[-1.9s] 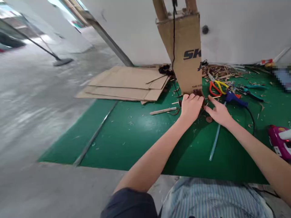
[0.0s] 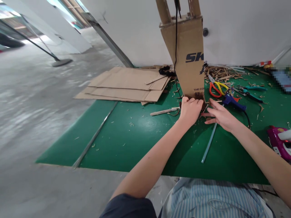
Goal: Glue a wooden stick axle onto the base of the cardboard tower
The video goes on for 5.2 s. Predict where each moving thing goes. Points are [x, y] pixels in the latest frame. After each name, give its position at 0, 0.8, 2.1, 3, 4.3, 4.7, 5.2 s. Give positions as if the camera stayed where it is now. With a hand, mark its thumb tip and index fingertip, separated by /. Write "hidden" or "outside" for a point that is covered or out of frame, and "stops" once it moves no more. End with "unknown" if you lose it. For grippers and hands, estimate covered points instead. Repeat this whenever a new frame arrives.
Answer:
right hand: [206, 108]/[208, 95] [200, 109]/[205, 96] [204, 103]/[202, 99] [204, 106]/[203, 102] [203, 103]/[200, 103] [202, 101]/[201, 102] [203, 105]/[201, 101]

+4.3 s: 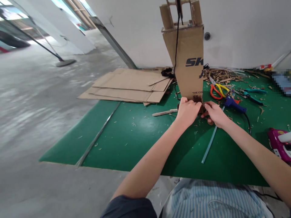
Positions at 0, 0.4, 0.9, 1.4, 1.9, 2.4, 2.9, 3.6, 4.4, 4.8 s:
cardboard tower: [187, 60] [185, 60] [185, 59] [187, 60] [186, 60] [187, 60] [187, 61] [185, 60] [185, 60] [181, 58]
left hand: [197, 106]/[197, 109] [197, 106]/[197, 109] [196, 105]/[197, 109] [197, 106]/[196, 109] [197, 107]/[197, 109] [197, 107]/[197, 109] [197, 108]/[198, 110] [195, 105]/[197, 107] [202, 106]/[203, 104] [199, 105]/[200, 98]
right hand: [204, 104]/[201, 105] [203, 103]/[202, 103] [204, 107]/[202, 103] [203, 105]/[203, 104] [205, 106]/[204, 104] [204, 105]/[203, 104] [204, 106]/[204, 104] [211, 123]/[212, 122] [234, 108]/[236, 100] [231, 105]/[235, 102]

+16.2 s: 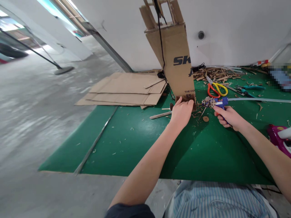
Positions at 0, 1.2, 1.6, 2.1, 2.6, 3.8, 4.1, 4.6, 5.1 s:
blue hot glue gun: [221, 103] [221, 103] [218, 108] [214, 118] [211, 120] [204, 121] stops
wooden stick axle: [184, 107] [184, 104] [186, 105] [189, 104] [189, 105] stops
right hand: [211, 106]/[217, 114] [212, 105]/[215, 113] [213, 112]/[217, 114] [217, 121]/[214, 115] [213, 122]/[214, 119] [211, 124]/[213, 122] stops

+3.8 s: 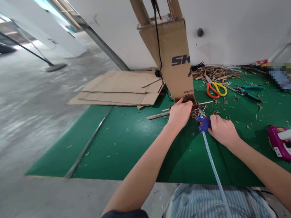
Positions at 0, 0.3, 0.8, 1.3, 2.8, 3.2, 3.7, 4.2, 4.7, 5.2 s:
blue hot glue gun: [203, 122] [203, 123] [202, 123] [203, 123] [207, 122] [226, 103] [225, 102] [230, 103] stops
small cardboard disc: [205, 119] [205, 119] [205, 119] [205, 119] [205, 119] [205, 119] [205, 119] [205, 120] [216, 107] [215, 107]
right hand: [210, 125]/[213, 123] [210, 125]/[213, 123] [210, 126]/[213, 124] [210, 125]/[213, 124] [214, 124]/[212, 116] [231, 107]/[233, 98] [229, 107]/[233, 96] [206, 123]/[207, 120] [218, 106]/[216, 108] [216, 106]/[213, 109]

